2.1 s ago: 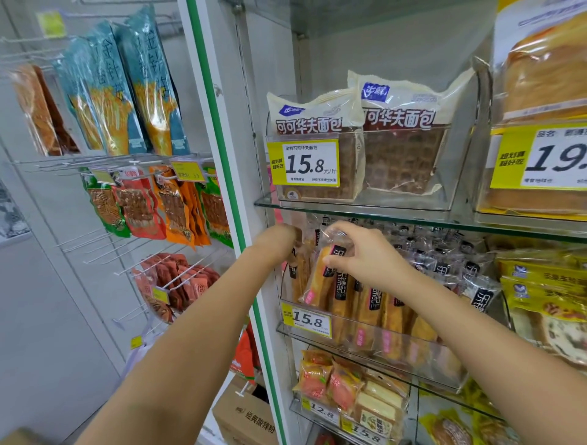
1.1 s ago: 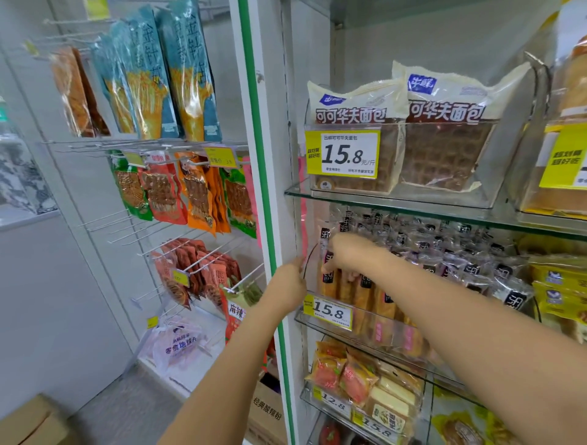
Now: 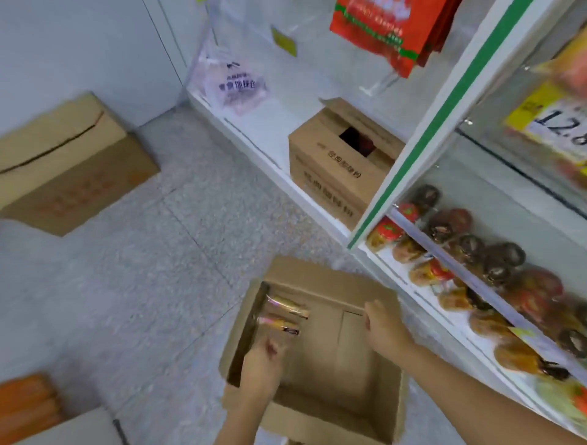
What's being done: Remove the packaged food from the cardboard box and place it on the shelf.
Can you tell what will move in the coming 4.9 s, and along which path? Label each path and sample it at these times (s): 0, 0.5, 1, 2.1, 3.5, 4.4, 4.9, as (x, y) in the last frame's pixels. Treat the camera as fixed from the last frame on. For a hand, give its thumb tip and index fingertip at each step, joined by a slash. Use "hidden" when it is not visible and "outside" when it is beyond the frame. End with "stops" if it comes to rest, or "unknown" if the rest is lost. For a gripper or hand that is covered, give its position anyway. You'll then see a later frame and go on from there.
wrapped bread stick with black label: (278, 325) (281, 326) (287, 335) outside hidden hidden hidden
left hand: (281, 345)/(279, 354) (272, 327)/(279, 311) (277, 346)/(272, 338) outside unknown
right hand: (373, 322)/(367, 326) (313, 319)/(310, 301) (307, 323)/(313, 318) outside unknown

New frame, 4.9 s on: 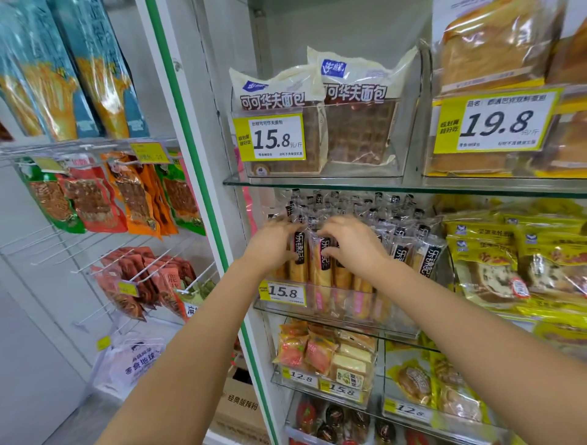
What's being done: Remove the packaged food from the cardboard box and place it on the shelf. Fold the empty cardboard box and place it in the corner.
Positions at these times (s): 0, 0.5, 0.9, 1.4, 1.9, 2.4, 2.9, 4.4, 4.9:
wrapped bread stick with black label: (298, 257) (300, 261) (270, 270) hidden hidden hidden hidden hidden hidden
wrapped bread stick with black label: (323, 268) (325, 269) (295, 272) hidden hidden hidden hidden hidden hidden
left hand: (298, 256)/(303, 219) (302, 257)/(300, 213) (265, 410)/(260, 422) outside outside outside outside outside outside
right hand: (320, 250)/(317, 229) (330, 254)/(321, 219) (303, 378)/(325, 392) outside outside outside outside outside outside

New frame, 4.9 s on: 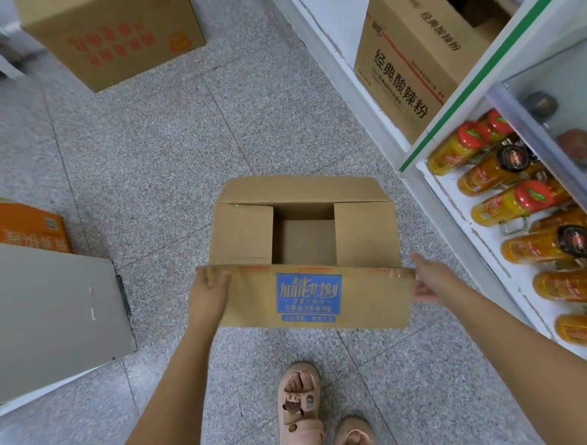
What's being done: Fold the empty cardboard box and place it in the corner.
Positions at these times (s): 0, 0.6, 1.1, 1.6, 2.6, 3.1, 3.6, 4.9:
cardboard box with blue logo: (307, 255) (306, 255) (308, 252) (309, 264) (363, 201) outside outside outside
left hand: (227, 272)/(210, 268) (265, 306)/(247, 287) (265, 300)/(249, 288) (228, 283)/(225, 290) (185, 162)/(176, 193) outside outside outside
right hand: (409, 254)/(411, 275) (372, 175)/(380, 189) (394, 184)/(389, 191) (387, 245)/(404, 234) (530, 180)/(510, 207) outside outside outside

